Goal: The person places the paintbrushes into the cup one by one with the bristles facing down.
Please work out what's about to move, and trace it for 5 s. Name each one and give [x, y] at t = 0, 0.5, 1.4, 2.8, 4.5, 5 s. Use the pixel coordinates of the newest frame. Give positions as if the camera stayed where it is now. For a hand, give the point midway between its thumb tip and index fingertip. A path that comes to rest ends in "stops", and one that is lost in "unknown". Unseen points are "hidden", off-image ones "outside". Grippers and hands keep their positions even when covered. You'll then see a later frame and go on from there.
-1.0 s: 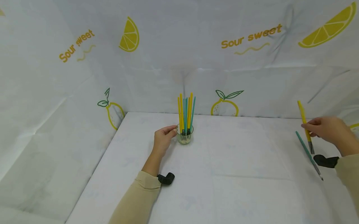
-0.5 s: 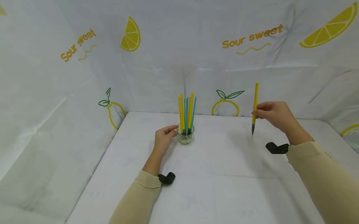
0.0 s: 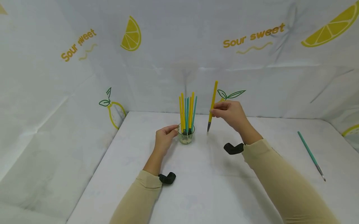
yellow paintbrush: [212, 107] [191, 107] [183, 116] [177, 117] stops
right hand: [216, 109] [194, 109] [187, 119] [236, 122] unknown

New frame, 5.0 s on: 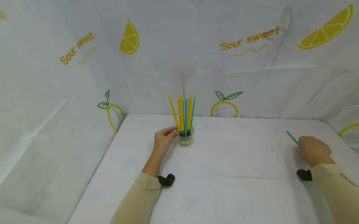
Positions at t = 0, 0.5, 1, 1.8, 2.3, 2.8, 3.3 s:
teal paintbrush: hidden [284, 135] [247, 120] [193, 107] [184, 117] [181, 120] hidden

